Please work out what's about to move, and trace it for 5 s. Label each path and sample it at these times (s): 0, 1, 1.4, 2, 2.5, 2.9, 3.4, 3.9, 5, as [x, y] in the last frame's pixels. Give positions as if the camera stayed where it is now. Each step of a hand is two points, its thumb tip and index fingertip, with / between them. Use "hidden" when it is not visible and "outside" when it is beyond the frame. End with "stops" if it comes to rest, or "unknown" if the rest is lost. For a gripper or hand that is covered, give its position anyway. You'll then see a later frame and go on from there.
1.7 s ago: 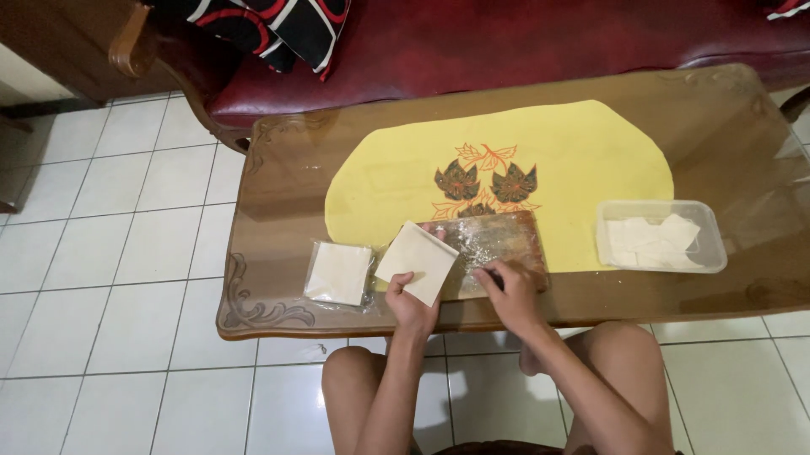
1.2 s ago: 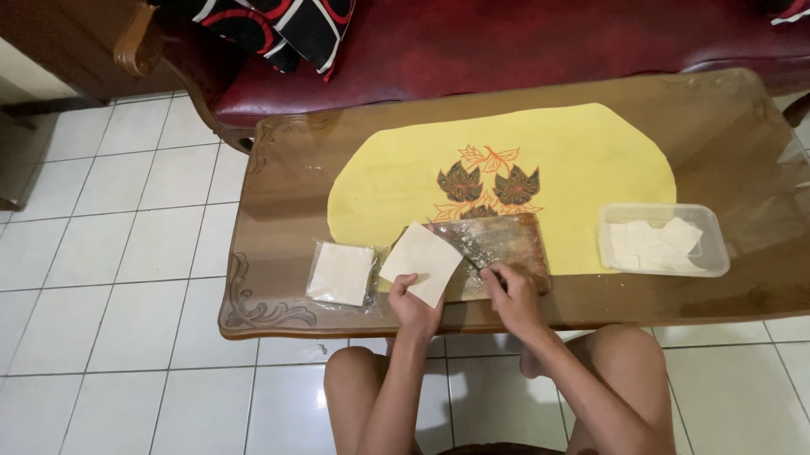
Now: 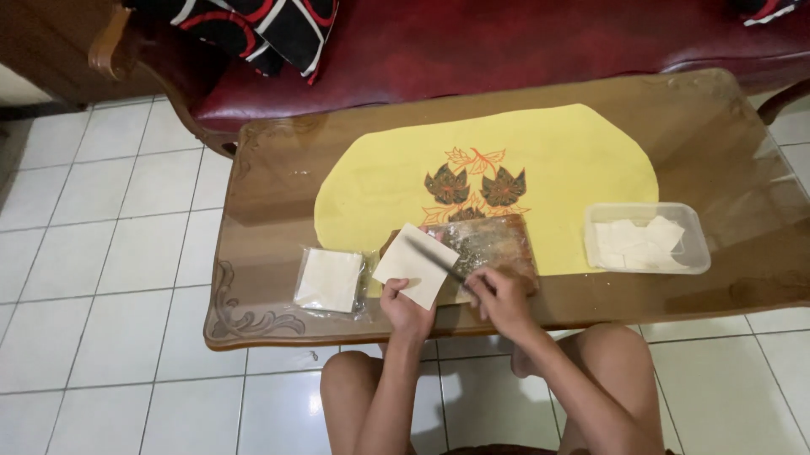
stack of square dough wrappers: [415, 265] [425, 269] [433, 273] [448, 273] [477, 265] [471, 282] [462, 287] [452, 282] [439, 275]
black-handled kitchen knife: [456, 276] [455, 292] [461, 285] [480, 257] [548, 235] [530, 237] [479, 331] [534, 261] [471, 279]
left hand: [402, 274]/[412, 243] [411, 279]/[421, 252] [419, 287]/[429, 264] [441, 273]/[448, 263] [436, 265]/[447, 249] [451, 276]/[460, 268] [411, 270]/[427, 240] [415, 270]/[433, 232] [425, 277]/[433, 248]
right hand: [469, 281]/[466, 285] [471, 296]/[468, 299] [479, 284]/[472, 297] [479, 294]/[484, 279] [509, 264]/[530, 254] [498, 268]/[517, 258] [465, 315]/[478, 322] [492, 289]/[512, 285] [476, 288]/[487, 289]

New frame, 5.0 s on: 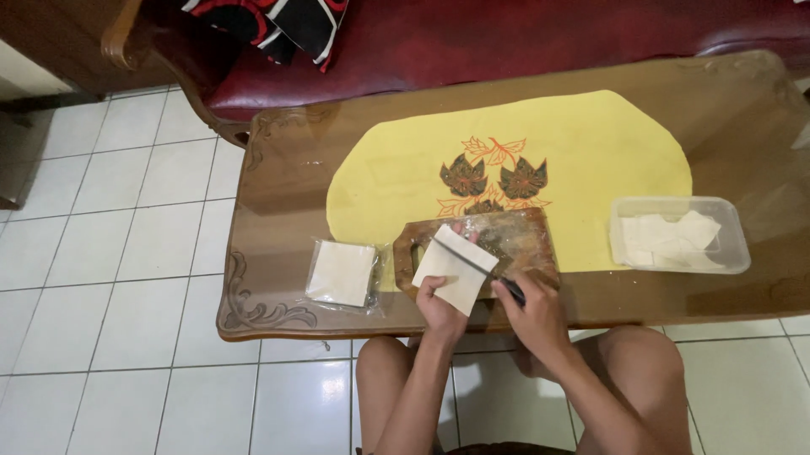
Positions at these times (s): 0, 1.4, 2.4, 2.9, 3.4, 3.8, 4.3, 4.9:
black-handled kitchen knife: [487, 274] [493, 274] [479, 280] [497, 259] [485, 277] [496, 254] [478, 275] [487, 273]
left hand: [441, 272]/[448, 242] [456, 284]/[469, 236] [447, 268]/[464, 237] [447, 272]/[464, 244] [450, 277]/[463, 251] [452, 276]/[465, 252] [450, 275]/[465, 248] [456, 279]/[471, 255]

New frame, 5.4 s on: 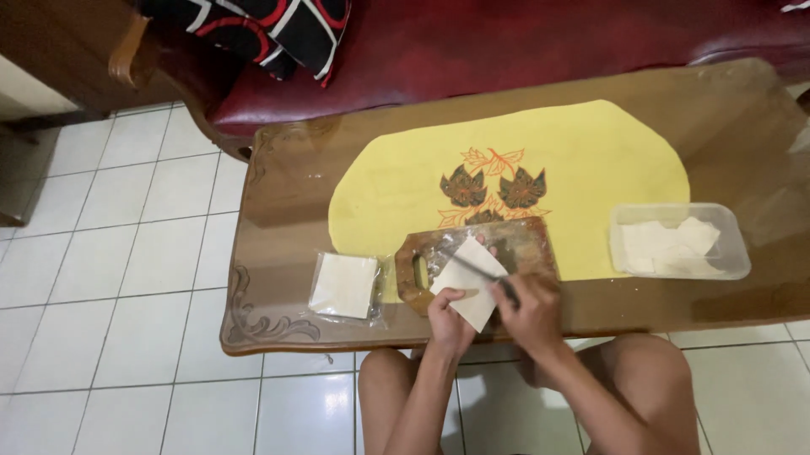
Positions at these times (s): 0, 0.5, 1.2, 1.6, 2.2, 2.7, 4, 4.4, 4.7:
stack of square dough wrappers: [468, 283] [466, 281] [447, 271] [449, 275] [451, 275] [456, 275] [440, 265] stops
black-handled kitchen knife: [489, 277] [495, 258] [499, 269] [486, 292] [507, 260] [505, 265] [477, 279] [482, 279] [474, 290]
left hand: [459, 281]/[478, 254] [456, 287]/[469, 264] [425, 274]/[435, 243] [427, 268]/[441, 236] [428, 276]/[440, 247] [439, 282]/[424, 233] [462, 295]/[447, 287] [439, 289]/[443, 269] [439, 297]/[443, 275]
right hand: [490, 282]/[502, 286] [500, 269]/[514, 274] [497, 284]/[512, 286] [491, 297]/[497, 306] [518, 276]/[515, 287] [481, 297]/[495, 295] [488, 295]/[490, 298] [485, 291]/[493, 291] [482, 304]/[485, 299]

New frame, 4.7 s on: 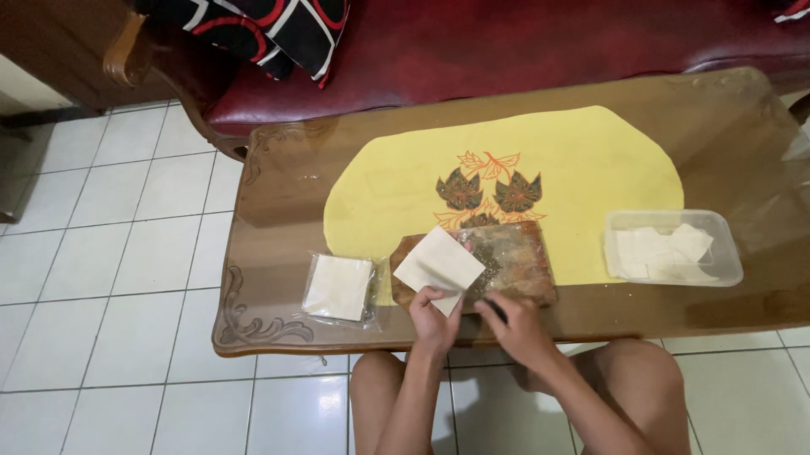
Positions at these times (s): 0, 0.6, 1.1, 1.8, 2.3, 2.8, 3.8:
black-handled kitchen knife: [471, 293] [477, 286] [490, 274] [495, 269] [471, 292] [501, 272] [481, 273]
left hand: [436, 300]/[440, 278] [453, 295]/[459, 272] [456, 288]/[461, 267] [455, 290]/[463, 266] [445, 292]/[451, 275] [441, 286]/[442, 273] [437, 283]/[436, 264]
right hand: [478, 307]/[482, 303] [481, 296]/[490, 291] [493, 286]/[501, 284] [498, 281]/[504, 282] [480, 304]/[488, 308] [503, 288]/[503, 291] [483, 291]/[490, 287]

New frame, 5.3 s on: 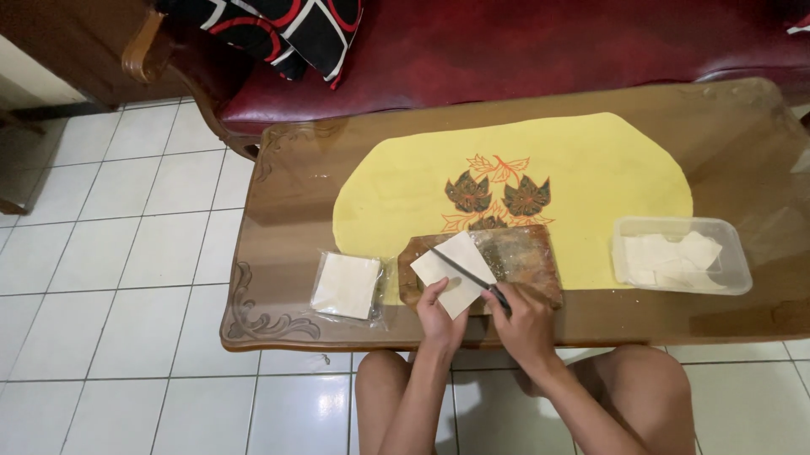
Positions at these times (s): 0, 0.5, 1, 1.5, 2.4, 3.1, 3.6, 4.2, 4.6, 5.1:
stack of square dough wrappers: [453, 273] [452, 273] [450, 273] [466, 275] [492, 280] [387, 254] [400, 256] [404, 257] stops
black-handled kitchen knife: [481, 282] [481, 281] [471, 293] [534, 259] [565, 252] [525, 284] [493, 306] [506, 285] [469, 291] [493, 280]
left hand: [446, 283]/[445, 264] [444, 283]/[446, 265] [443, 278]/[445, 260] [453, 278]/[460, 262] [475, 287]/[483, 278] [358, 277]/[370, 247] [370, 278]/[384, 245] [374, 278]/[388, 248] stops
right hand: [481, 292]/[489, 290] [482, 293]/[493, 290] [472, 305]/[485, 304] [504, 291]/[512, 284] [532, 271]/[542, 264] [528, 308]/[532, 282] [491, 321]/[496, 300] [499, 308]/[505, 279] [473, 311]/[470, 288] [491, 296]/[489, 274]

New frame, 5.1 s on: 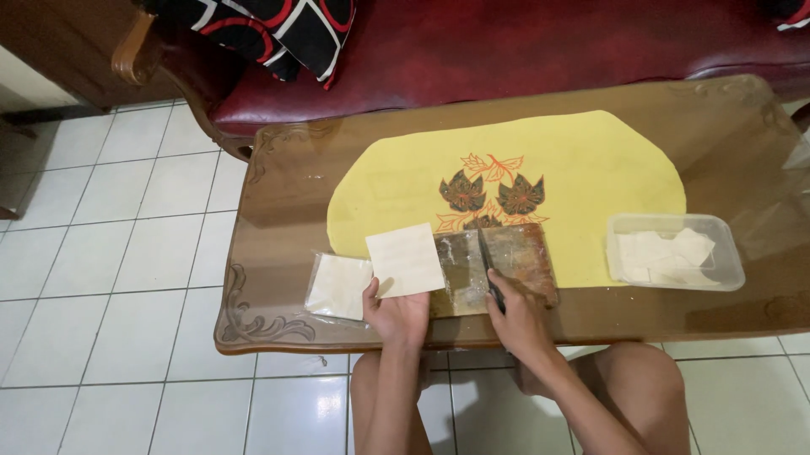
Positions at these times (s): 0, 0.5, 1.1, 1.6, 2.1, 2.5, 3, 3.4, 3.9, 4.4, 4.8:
black-handled kitchen knife: [491, 281] [465, 288] [470, 284] [463, 284] [476, 288] [507, 298] [479, 306] [461, 306] [490, 300] [469, 315] [540, 297]
right hand: [489, 297]/[487, 274] [468, 307]/[464, 287] [475, 302]/[469, 284] [467, 302]/[464, 284] [474, 301]/[470, 281] [504, 320]/[508, 292] [476, 323]/[478, 297] [462, 325]/[462, 299] [485, 317]/[487, 286] [471, 331]/[470, 302] [535, 310]/[541, 283]

